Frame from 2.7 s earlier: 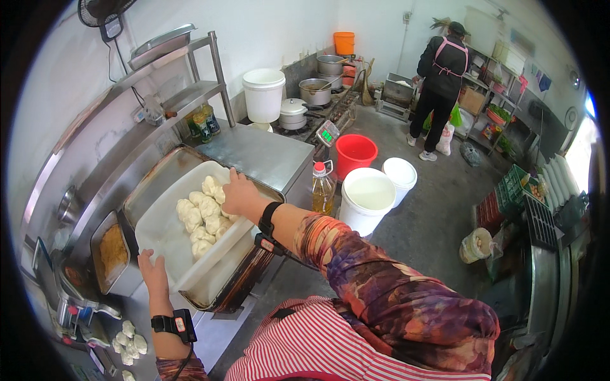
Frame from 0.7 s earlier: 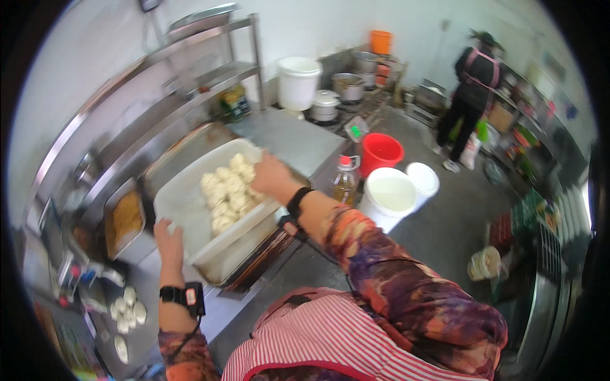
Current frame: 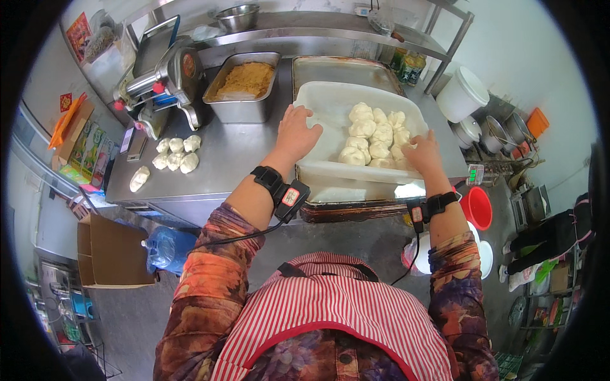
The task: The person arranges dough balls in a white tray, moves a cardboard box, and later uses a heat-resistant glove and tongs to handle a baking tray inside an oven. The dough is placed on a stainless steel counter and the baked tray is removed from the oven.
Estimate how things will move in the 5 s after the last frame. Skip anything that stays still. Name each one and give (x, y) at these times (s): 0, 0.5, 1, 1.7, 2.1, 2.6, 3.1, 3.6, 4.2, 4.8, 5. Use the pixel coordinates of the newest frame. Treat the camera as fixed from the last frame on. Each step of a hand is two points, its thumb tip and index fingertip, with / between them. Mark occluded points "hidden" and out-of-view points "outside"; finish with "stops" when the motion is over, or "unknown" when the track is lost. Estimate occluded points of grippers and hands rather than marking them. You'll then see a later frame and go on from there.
left hand: (316, 127)/(308, 114) (314, 127)/(307, 114) (312, 128)/(305, 114) (308, 129)/(301, 115) (305, 128)/(299, 114) (305, 127)/(299, 114) (305, 127)/(298, 114) (304, 127)/(298, 113) (304, 126)/(298, 113) (298, 125)/(295, 112) (295, 124)/(292, 112)

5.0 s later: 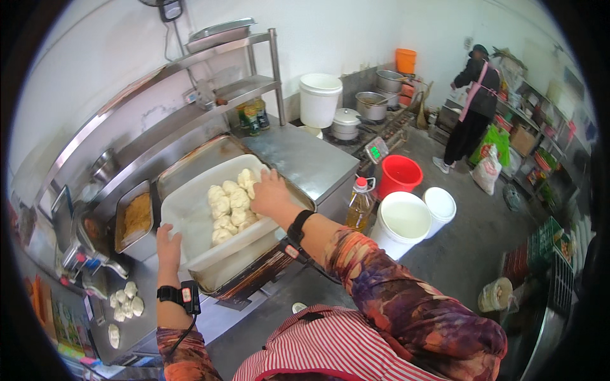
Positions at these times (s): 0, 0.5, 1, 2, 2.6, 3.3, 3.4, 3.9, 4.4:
left hand: (178, 236)/(171, 228) (176, 236)/(170, 228) (176, 236)/(170, 228) (183, 233)/(175, 226) (188, 233)/(180, 223) (192, 238)/(185, 224) (192, 238)/(186, 225) (189, 240)/(186, 226) (191, 235)/(185, 222)

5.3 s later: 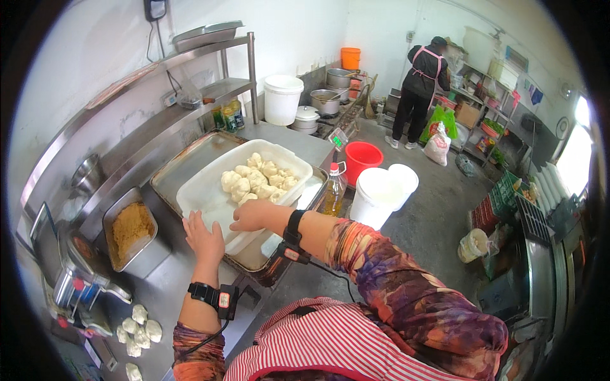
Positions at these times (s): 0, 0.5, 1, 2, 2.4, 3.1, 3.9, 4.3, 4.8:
white plastic tray: (243, 190) (244, 189) (244, 188) (243, 191) (238, 195) (237, 198) (233, 203) (232, 197) (233, 196)
left hand: (215, 225)/(198, 212) (213, 225)/(196, 212) (212, 226)/(195, 212) (216, 225)/(198, 213) (220, 227)/(204, 213) (192, 339)/(195, 334) (164, 376)/(166, 371) (133, 345)/(128, 347) (133, 330)/(124, 328)
right hand: (234, 230)/(240, 222) (234, 230)/(240, 223) (234, 228)/(242, 223) (237, 227)/(242, 220) (237, 225)/(243, 219) (239, 220)/(241, 214) (222, 223)/(220, 211) (228, 222)/(234, 207) (231, 222)/(240, 214)

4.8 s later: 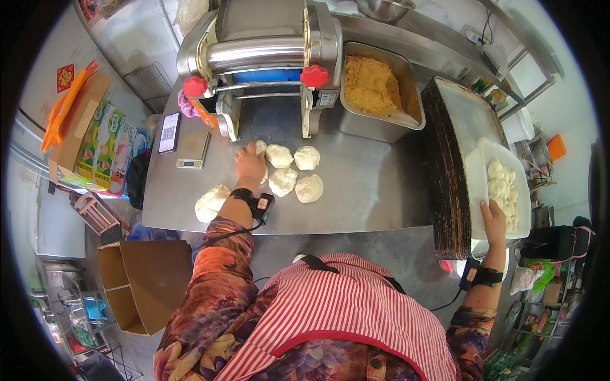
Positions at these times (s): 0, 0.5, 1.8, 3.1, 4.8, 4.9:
white plastic tray: (498, 190) (499, 189) (502, 192) (524, 237) hidden hidden
left hand: (262, 155)/(250, 143) (253, 147)/(246, 136) (318, 184)/(312, 157) (327, 197)/(332, 196) unknown
right hand: (483, 203)/(484, 201) (483, 200)/(485, 204) (478, 197)/(480, 206) (457, 356)/(458, 352) unknown

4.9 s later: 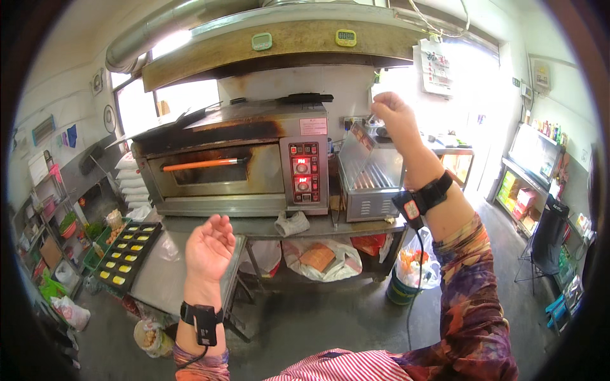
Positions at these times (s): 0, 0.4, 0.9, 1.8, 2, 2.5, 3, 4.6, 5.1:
left hand: (206, 225)/(214, 218) (235, 129)/(246, 124) (264, 124)/(270, 123) (267, 194)/(270, 194) (260, 198)/(263, 197) (256, 192)/(259, 191) (258, 191)/(261, 190) (272, 229)/(273, 237) (294, 233)/(294, 234)
right hand: (374, 108)/(373, 106) (359, 68)/(359, 60) (354, 57)/(355, 41) (345, 53)/(344, 41) stops

